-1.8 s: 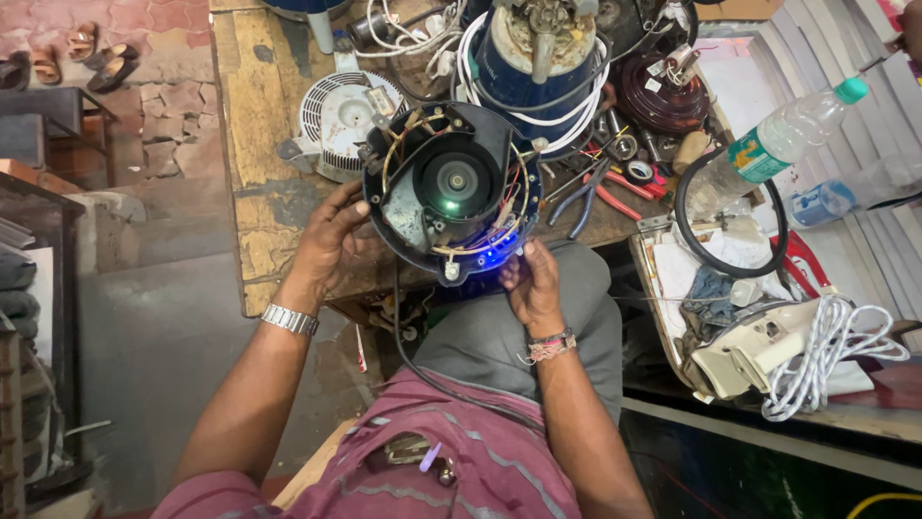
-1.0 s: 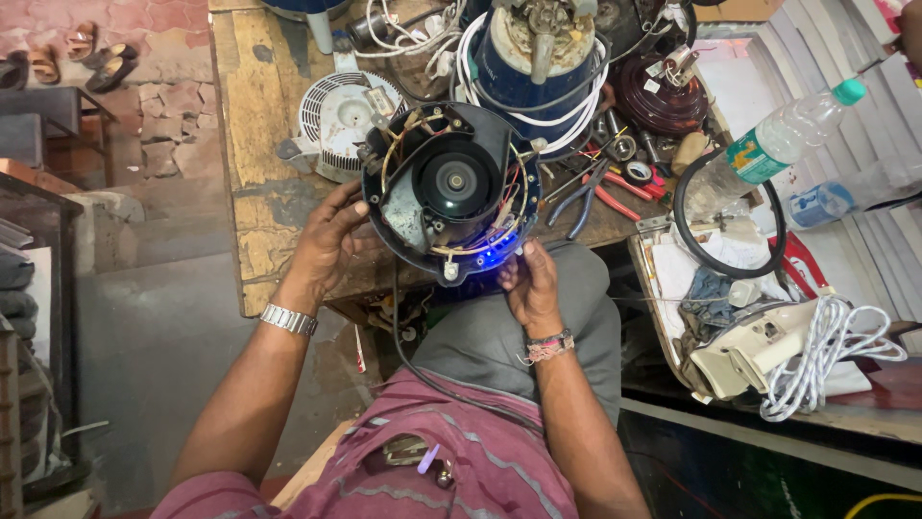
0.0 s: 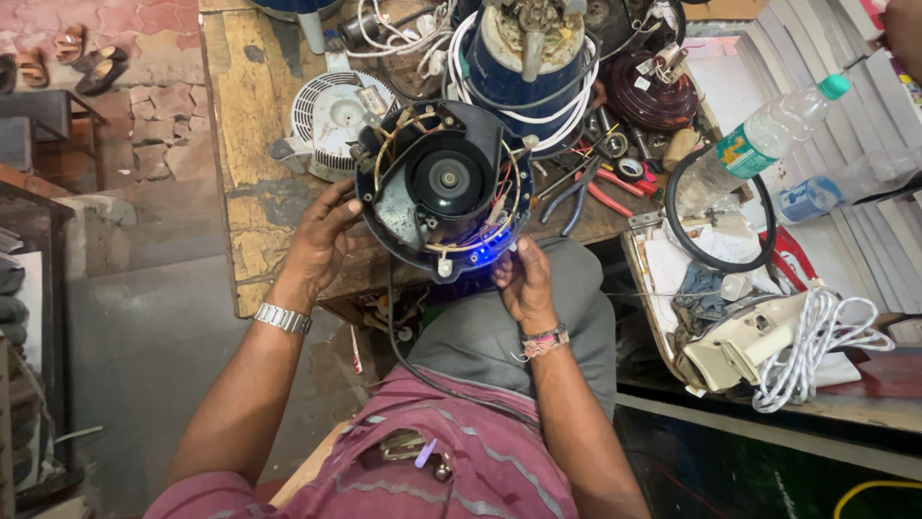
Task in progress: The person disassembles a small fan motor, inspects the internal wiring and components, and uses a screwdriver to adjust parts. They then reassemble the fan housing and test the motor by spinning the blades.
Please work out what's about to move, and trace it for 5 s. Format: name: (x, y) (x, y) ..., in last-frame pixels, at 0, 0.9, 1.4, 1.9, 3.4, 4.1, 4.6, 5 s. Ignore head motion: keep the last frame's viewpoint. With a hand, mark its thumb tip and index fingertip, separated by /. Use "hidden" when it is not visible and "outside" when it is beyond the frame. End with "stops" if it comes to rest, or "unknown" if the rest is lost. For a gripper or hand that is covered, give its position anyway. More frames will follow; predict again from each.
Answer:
round dark blue motor housing: (444, 190) (443, 188) (444, 187) (440, 187) (438, 192) (447, 183) (445, 152) (437, 148)
black plastic fan shroud: (439, 174) (439, 174) (439, 172) (435, 172) (433, 178) (441, 170) (440, 144) (434, 144)
small green circuit board with blue LEDs: (490, 249) (489, 247) (490, 245) (486, 244) (481, 251) (488, 242) (484, 215) (479, 209)
left hand: (356, 204)/(366, 178) (356, 203)/(366, 176) (357, 199)/(366, 174) (351, 201)/(362, 176) (352, 203)/(364, 182) (360, 193)/(369, 173) (363, 162)/(364, 139) (354, 158)/(358, 133)
right hand: (524, 241)/(511, 246) (531, 234)/(510, 259) (530, 233)/(509, 256) (526, 234)/(505, 253) (515, 247)/(500, 250) (523, 238)/(504, 239) (517, 208)/(500, 202) (511, 207)/(493, 205)

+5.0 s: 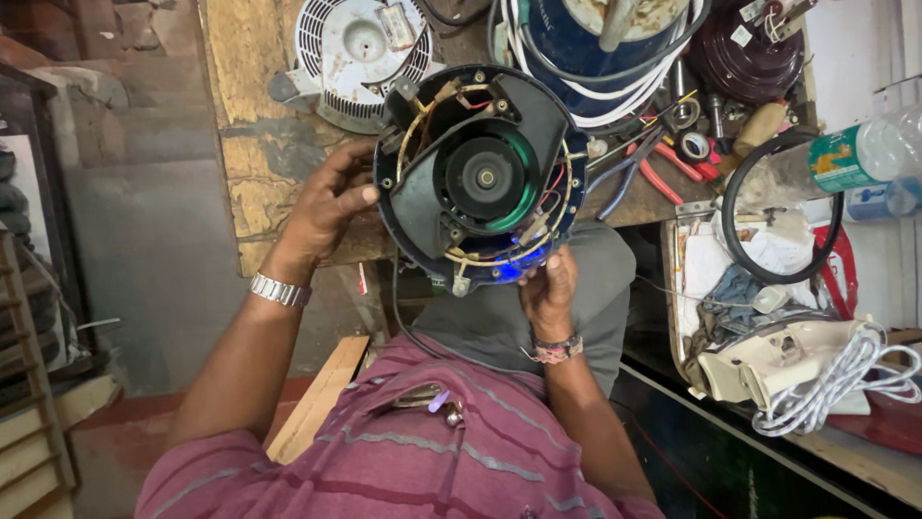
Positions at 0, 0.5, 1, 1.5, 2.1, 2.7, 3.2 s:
right hand: (559, 259)/(536, 240) (558, 261)/(534, 237) (551, 253)/(533, 223) stops

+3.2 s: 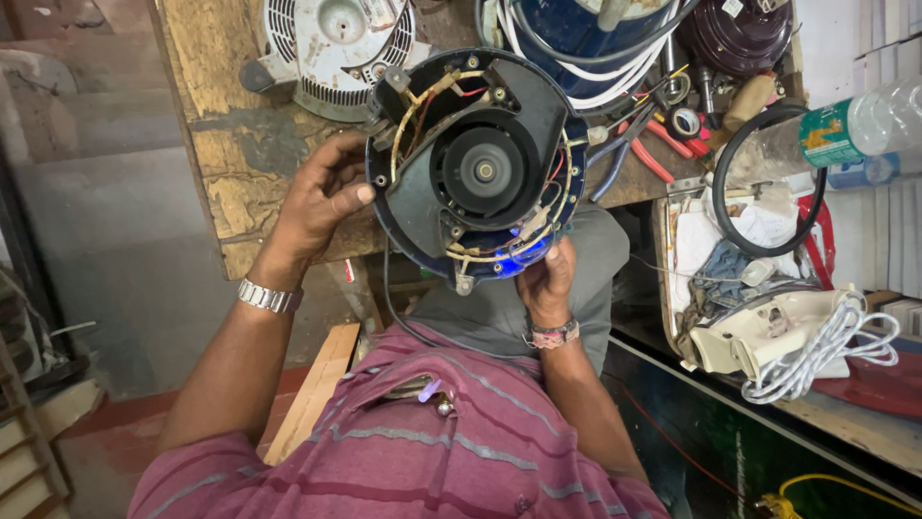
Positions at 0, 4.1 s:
round dark blue motor housing: (475, 164) (464, 237)
black plastic fan shroud: (475, 161) (458, 223)
small green circuit board with blue LEDs: (521, 257) (490, 285)
dark grey power cord with plug: (429, 343) (431, 385)
left hand: (370, 192)/(370, 140) (345, 243)/(340, 206)
right hand: (554, 250)/(537, 211) outside

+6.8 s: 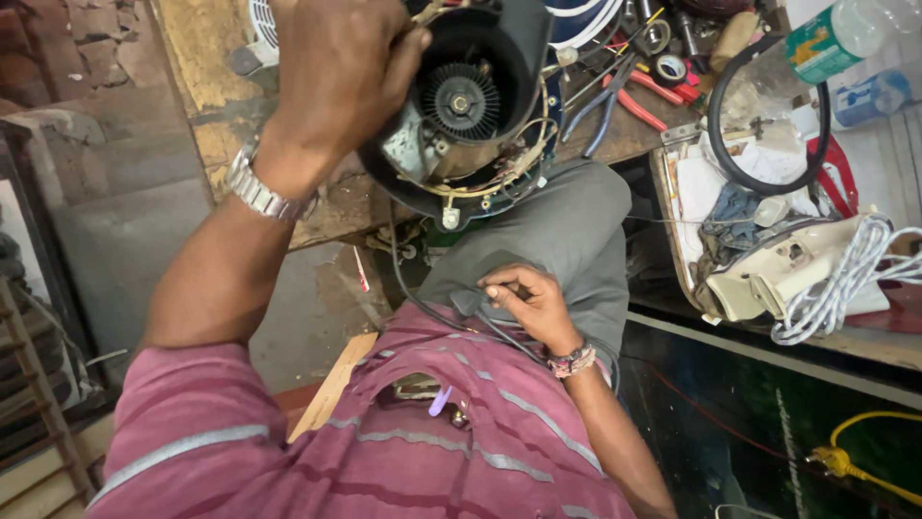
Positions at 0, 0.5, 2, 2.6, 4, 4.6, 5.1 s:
black plastic fan shroud: (464, 79) (409, 61) (265, 123) stops
left hand: (418, 39)/(395, 46) (253, 6)/(246, 15) (210, 117)/(189, 100) (398, 215)/(376, 161) (471, 206)/(458, 199) (483, 201)/(462, 192) (486, 200)/(466, 192)
right hand: (493, 290)/(488, 285) (493, 290)/(488, 284) (494, 292)/(489, 286) (495, 293)/(490, 287) (546, 172)/(545, 170) (555, 162)/(552, 172) (564, 157)/(561, 163)

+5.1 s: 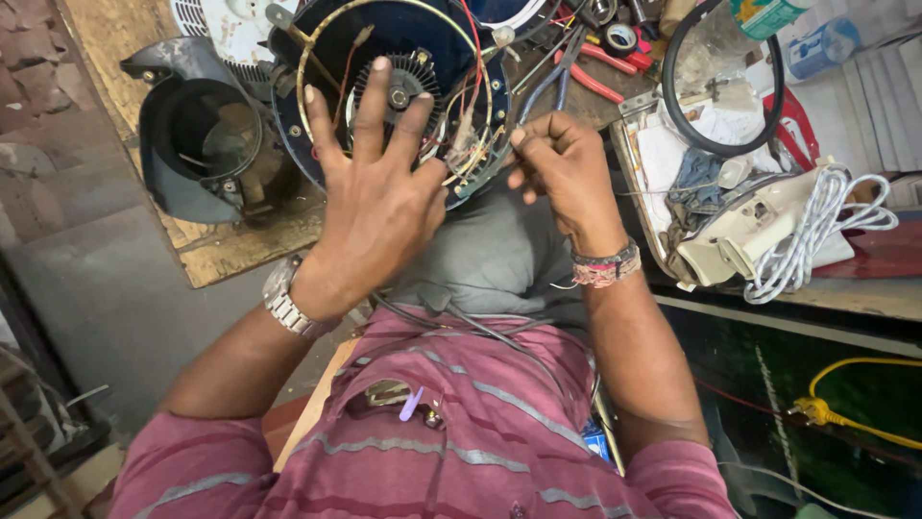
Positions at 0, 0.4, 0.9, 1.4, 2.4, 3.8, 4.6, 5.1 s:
small green circuit board with blue LEDs: (486, 173) (494, 171) (492, 180) (486, 181) (488, 182) (508, 163) (503, 164) (494, 169)
left hand: (443, 187)/(422, 182) (473, 217)/(446, 199) (464, 212)/(456, 197) (461, 199)/(449, 202) (468, 217)/(460, 191) (486, 196)/(480, 164) (485, 187)/(479, 157) (476, 184)/(495, 153)
right hand: (520, 135)/(518, 142) (535, 151)/(529, 163) (516, 182)/(532, 150) (496, 197)/(506, 168) (501, 191)/(518, 149) (520, 170)/(520, 153) (519, 171)/(524, 148) (517, 164)/(518, 143)

